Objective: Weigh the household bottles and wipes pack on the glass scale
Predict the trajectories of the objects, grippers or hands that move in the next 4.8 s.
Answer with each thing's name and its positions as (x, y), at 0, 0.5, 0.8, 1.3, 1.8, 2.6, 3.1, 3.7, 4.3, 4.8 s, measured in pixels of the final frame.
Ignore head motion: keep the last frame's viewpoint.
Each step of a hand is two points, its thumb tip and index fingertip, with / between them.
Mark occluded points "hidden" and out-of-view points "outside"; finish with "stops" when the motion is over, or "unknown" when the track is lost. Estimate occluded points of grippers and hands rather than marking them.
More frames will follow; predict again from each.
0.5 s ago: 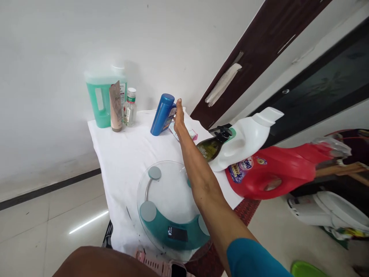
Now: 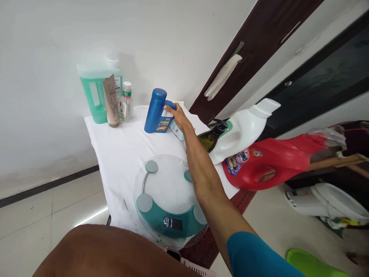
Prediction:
blue bottle with handle: (159, 112) (163, 115) (181, 142) (189, 171) (177, 161) (248, 162) stops
pink and white wipes pack: (176, 129) (176, 129) (176, 129) (176, 129) (176, 129) (176, 129) (176, 129) (190, 121) (177, 124) (179, 153)
right hand: (163, 106)/(168, 105) (164, 112)/(174, 113) (187, 143)/(195, 138) (194, 181)/(206, 168) (241, 206)/(233, 211) (247, 204)/(235, 216) (242, 204)/(229, 216) stops

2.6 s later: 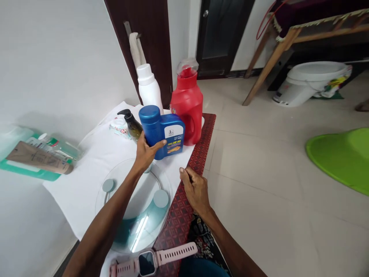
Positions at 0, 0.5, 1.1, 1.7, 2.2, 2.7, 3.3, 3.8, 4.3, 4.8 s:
pink and white wipes pack: (120, 127) (120, 127) (121, 129) (117, 136) (107, 168) (126, 137) stops
round glass scale: (134, 206) (134, 206) (134, 206) (134, 206) (134, 206) (134, 206) (136, 201) (135, 202) (130, 192) (128, 193)
left hand: (168, 139)/(157, 130) (143, 146)/(139, 140) (134, 134)/(134, 125) (120, 139)/(108, 129) (105, 170)/(91, 160) (121, 195)/(101, 174) (127, 249)/(97, 212) (126, 244)/(96, 209) (119, 226)/(93, 199) (118, 218)/(87, 191)
right hand: (181, 168)/(184, 183) (179, 170)/(183, 185) (180, 170)/(185, 185) (180, 169)/(184, 185) (179, 170)/(183, 184) (177, 172)/(182, 184) (163, 224)/(166, 191) (162, 218)/(164, 192) (155, 206)/(158, 181) (161, 197)/(162, 183)

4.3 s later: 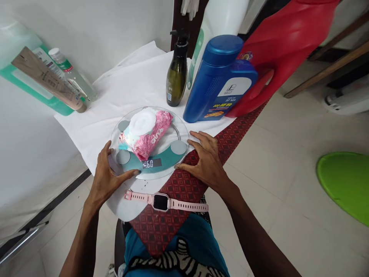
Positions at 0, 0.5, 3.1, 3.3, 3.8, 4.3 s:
small clear bottle with white cap: (73, 75) (73, 75) (86, 75) (99, 73) (140, 112) (219, 105)
left hand: (137, 170)/(110, 141) (139, 163)/(107, 130) (100, 77)/(79, 72) (120, 82)/(96, 74) (158, 122)/(134, 106) (150, 132)/(124, 99)
right hand: (173, 163)/(182, 142) (183, 157)/(189, 144) (197, 152)/(197, 149) (195, 150)/(194, 149) stops

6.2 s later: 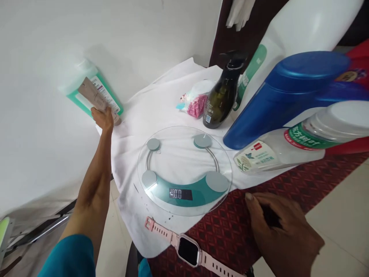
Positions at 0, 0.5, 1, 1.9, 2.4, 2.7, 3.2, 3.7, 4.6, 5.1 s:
beige squeeze tube: (98, 100) (104, 81) (176, 118) (188, 117) (192, 72) (202, 82) (202, 85) stops
translucent jug of green liquid: (88, 91) (88, 91) (88, 91) (88, 91) (88, 91) (88, 91) (88, 91) (87, 96) (83, 113) (171, 129)
left hand: (111, 105)/(104, 108) (135, 105)/(122, 106) (192, 143)/(175, 136) (185, 138)/(176, 133) (194, 93)/(184, 92) (202, 98)/(192, 97) (173, 99)/(159, 88) unknown
right hand: (248, 193)/(247, 201) (251, 194)/(250, 205) (256, 196)/(254, 210) (256, 196)/(257, 210) (258, 196)/(260, 210) (258, 196)/(261, 210) (255, 197)/(256, 205) (246, 195)/(247, 201) (248, 193)/(249, 204) (256, 196)/(254, 211)

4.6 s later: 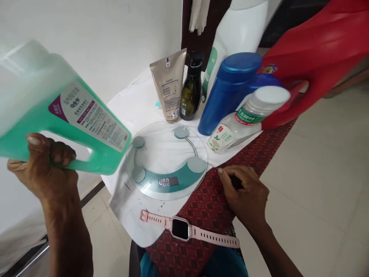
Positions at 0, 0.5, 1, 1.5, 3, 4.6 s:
small clear bottle with white cap: (242, 123) (242, 123) (242, 123) (242, 123) (242, 123) (151, 134)
translucent jug of green liquid: (61, 115) (146, 121) (144, 120) (148, 119) (137, 67) (137, 77)
left hand: (45, 125)/(46, 157) (150, 143)/(132, 168) (55, 175)/(96, 169) (149, 164)/(140, 175) (124, 57)/(123, 77) (172, 130)/(146, 113)
right hand: (219, 169)/(221, 178) (224, 169)/(225, 182) (224, 170)/(224, 182) (222, 170)/(224, 181) (227, 167)/(227, 177) unknown

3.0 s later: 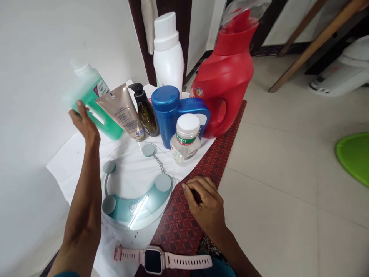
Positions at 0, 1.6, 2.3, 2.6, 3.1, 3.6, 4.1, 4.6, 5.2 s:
small clear bottle with white cap: (186, 139) (109, 166) (114, 167) (114, 167) (114, 167) (114, 167) (86, 162) (53, 144) (44, 146)
translucent jug of green liquid: (93, 102) (93, 111) stops
pink smartwatch: (153, 260) (153, 260) (153, 260) (157, 263) (149, 276) (150, 249) stops
left hand: (73, 99)/(80, 114) (105, 173)/(88, 156) (154, 276)/(142, 242) (172, 269)/(166, 251) outside/(155, 270) (155, 245)/(146, 226) (103, 162)/(86, 158) (69, 136)/(51, 144) (115, 132)/(91, 119)

